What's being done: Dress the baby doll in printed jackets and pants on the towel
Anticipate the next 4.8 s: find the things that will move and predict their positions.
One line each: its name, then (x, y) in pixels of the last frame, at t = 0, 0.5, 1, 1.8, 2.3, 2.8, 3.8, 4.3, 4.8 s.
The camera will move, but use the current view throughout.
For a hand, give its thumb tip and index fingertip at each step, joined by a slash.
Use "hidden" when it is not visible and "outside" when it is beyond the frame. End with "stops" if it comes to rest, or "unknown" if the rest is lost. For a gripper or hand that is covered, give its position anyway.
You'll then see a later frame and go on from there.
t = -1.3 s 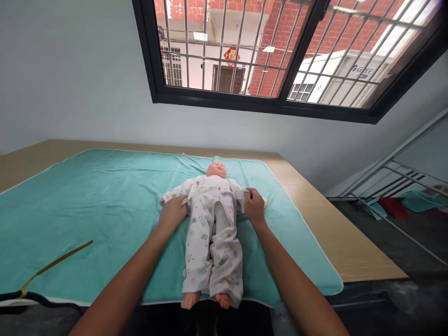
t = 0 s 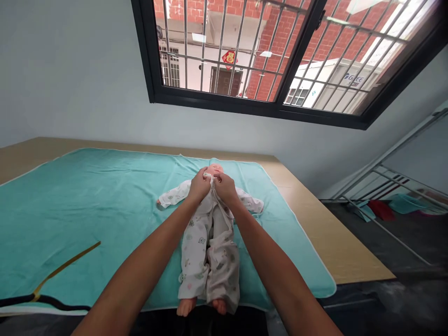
white printed baby pants: (211, 250) (211, 250) (211, 250) (211, 248) (211, 238) stops
left hand: (208, 178)/(207, 170) (204, 209)/(212, 205) (204, 196)/(194, 191) (207, 210)/(205, 194) (208, 177)/(209, 175) (209, 170)/(208, 173) (212, 171)/(211, 174) (213, 173)/(211, 177) (214, 170)/(214, 173)
right hand: (217, 180)/(213, 180) (221, 205)/(216, 203) (227, 195)/(224, 199) (213, 211)/(219, 195) (214, 176)/(213, 178) (218, 171)/(218, 177) (217, 170)/(216, 175) (217, 172)/(217, 176) (215, 169)/(213, 171)

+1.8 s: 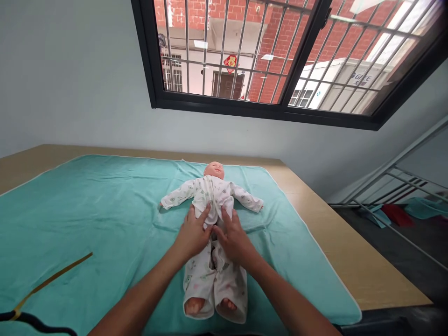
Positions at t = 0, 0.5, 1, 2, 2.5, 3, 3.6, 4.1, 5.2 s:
white printed baby pants: (215, 262) (215, 249) stops
left hand: (211, 219)/(208, 201) (211, 183)/(211, 180) (212, 175)/(211, 178) (215, 176)/(214, 179) (216, 178)/(214, 182) (217, 175)/(217, 178) stops
right hand: (217, 220)/(223, 202) (217, 181)/(216, 183) (222, 175)/(221, 182) (220, 174)/(219, 180) (221, 177)/(220, 181) (218, 174)/(216, 176) (217, 175)/(216, 176) (218, 174)/(219, 178) (220, 188)/(219, 187)

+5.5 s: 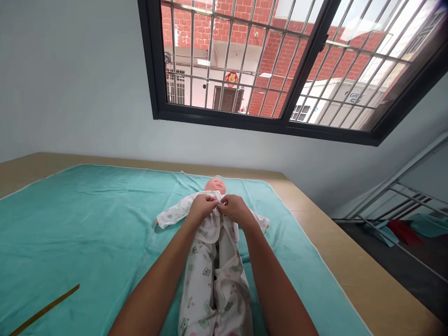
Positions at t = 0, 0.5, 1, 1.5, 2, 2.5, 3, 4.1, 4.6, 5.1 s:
left hand: (217, 203)/(217, 207) (216, 205)/(216, 210) (215, 201)/(213, 206) (219, 199)/(217, 206) (217, 197)/(218, 196) (220, 201)/(220, 192) (216, 217)/(216, 217) (217, 214)/(216, 219) stops
right hand: (220, 206)/(221, 208) (220, 206)/(221, 206) (223, 201)/(220, 204) (220, 200)/(219, 203) (218, 199)/(216, 201) (220, 198)/(224, 201) (218, 221)/(220, 216) (231, 224)/(227, 219) (227, 212)/(225, 214) (224, 214)/(221, 212)

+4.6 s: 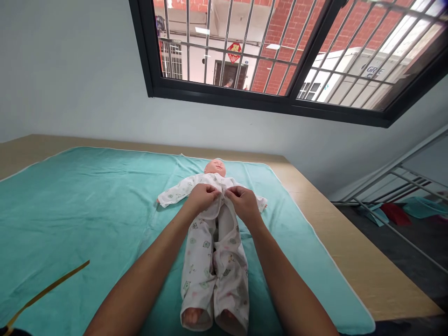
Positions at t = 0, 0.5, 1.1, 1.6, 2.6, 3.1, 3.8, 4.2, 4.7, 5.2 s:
white printed baby pants: (215, 259) (215, 259) (215, 259) (215, 259) (215, 259) (215, 259) (213, 265) (211, 273) (212, 269) (212, 269)
left hand: (218, 193)/(217, 199) (218, 191)/(218, 197) (218, 192)/(219, 199) (221, 193)/(221, 197) (203, 214)/(201, 204) (191, 221)/(197, 213) (202, 242)/(202, 218) (203, 240)/(204, 217) (200, 216)/(202, 202) (179, 197)/(174, 186)
right hand: (227, 191)/(225, 193) (224, 193)/(221, 192) (220, 195)/(221, 198) (221, 196)/(218, 197) (235, 213)/(235, 215) (236, 231)/(237, 235) (226, 246)/(233, 228) (210, 239)/(210, 246) (225, 227)/(219, 213) (244, 198)/(248, 190)

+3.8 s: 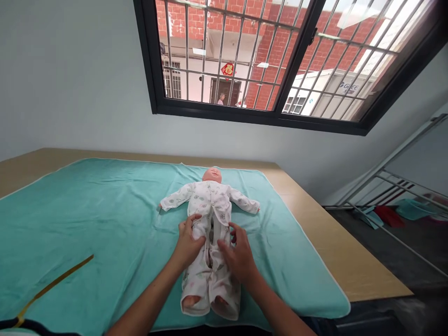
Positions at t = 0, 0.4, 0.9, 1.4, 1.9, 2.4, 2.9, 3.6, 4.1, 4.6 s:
left hand: (201, 236)/(200, 216) (202, 235)/(202, 215) (199, 214)/(200, 203) (180, 199)/(176, 190) (193, 291)/(194, 267) unknown
right hand: (221, 238)/(228, 224) (208, 232)/(208, 238) (220, 222)/(215, 210) (238, 199)/(241, 192) (223, 298)/(226, 261) (245, 261)/(241, 255) (221, 262)/(223, 238) stops

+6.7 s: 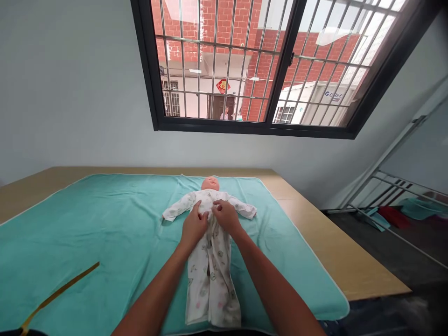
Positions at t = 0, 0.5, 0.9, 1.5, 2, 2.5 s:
left hand: (205, 213)/(201, 203) (203, 225)/(198, 213) (203, 228)/(198, 216) (203, 229)/(199, 217) (190, 230)/(181, 219) (152, 224)/(133, 216)
right hand: (217, 209)/(215, 205) (222, 218)/(222, 211) (222, 219)/(222, 211) (223, 220)/(224, 212) (224, 220)/(224, 212) (209, 224)/(205, 212)

